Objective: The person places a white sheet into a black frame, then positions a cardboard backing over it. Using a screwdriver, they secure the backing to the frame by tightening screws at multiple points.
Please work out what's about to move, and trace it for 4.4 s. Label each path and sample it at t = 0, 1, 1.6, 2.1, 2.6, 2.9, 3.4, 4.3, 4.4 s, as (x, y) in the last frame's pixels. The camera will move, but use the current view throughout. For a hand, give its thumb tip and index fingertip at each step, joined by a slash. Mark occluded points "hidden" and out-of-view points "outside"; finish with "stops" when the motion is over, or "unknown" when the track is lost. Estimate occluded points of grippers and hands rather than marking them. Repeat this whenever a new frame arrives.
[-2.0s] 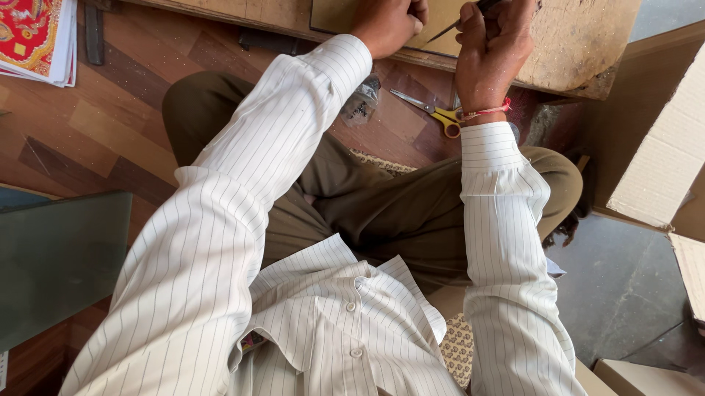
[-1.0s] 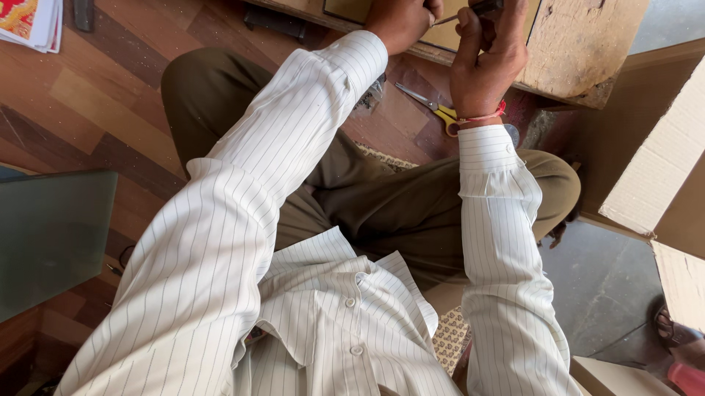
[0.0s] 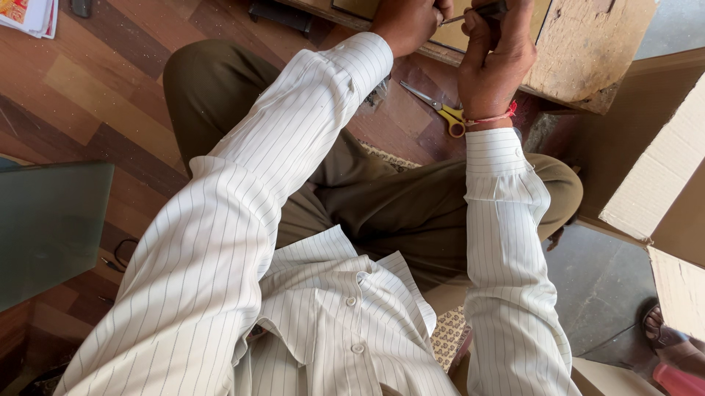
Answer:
black-handled screwdriver: (475, 13) (477, 20) (486, 9) (489, 1) (478, 1) outside outside hidden hidden
left hand: (439, 12)/(443, 16) (445, 13)/(445, 13) (444, 17)/(451, 13) (455, 17)/(459, 7) (454, 18)/(455, 5) (455, 15)/(451, 10) (458, 15)/(451, 13) (468, 14)/(465, 9) (469, 13)/(467, 9)
right hand: (479, 13)/outside (474, 12)/outside outside outside outside outside outside outside/(486, 9) outside/(486, 10)

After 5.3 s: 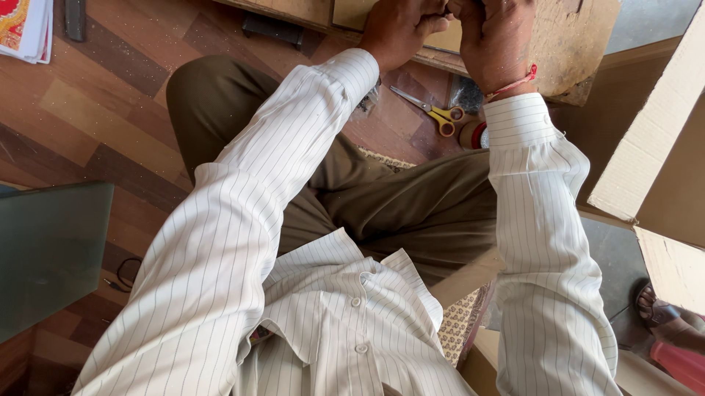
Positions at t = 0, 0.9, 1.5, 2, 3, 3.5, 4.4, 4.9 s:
black-handled screwdriver: (463, 7) (457, 6) (455, 4) (453, 15) (460, 8) (462, 7) outside outside
left hand: (447, 22)/(443, 12) (426, 23)/(432, 21) (417, 24)/(420, 22) (414, 26)/(413, 29) (428, 24)/(428, 22) (423, 24)/(423, 26) (445, 16)/(443, 9) (441, 17)/(440, 11)
right hand: outside/(462, 5) (444, 19)/outside (443, 4)/outside (440, 3)/outside (451, 3)/outside outside outside outside

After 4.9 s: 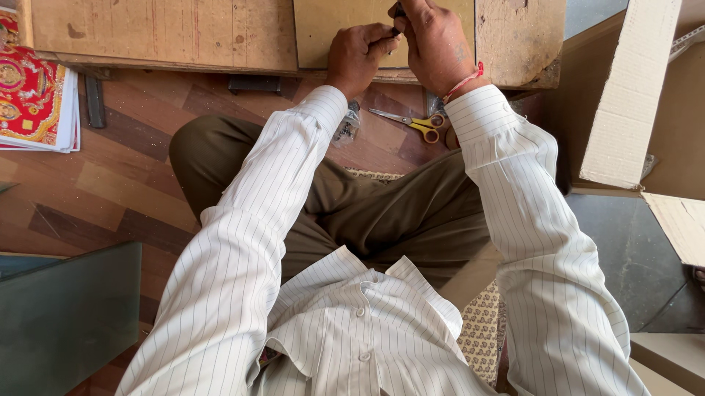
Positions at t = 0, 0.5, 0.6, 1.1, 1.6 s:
right hand: (405, 19)/(397, 6) (404, 22)/(391, 10) (404, 24)/(389, 12) (403, 22)/(387, 8) (403, 18)/(411, 16)

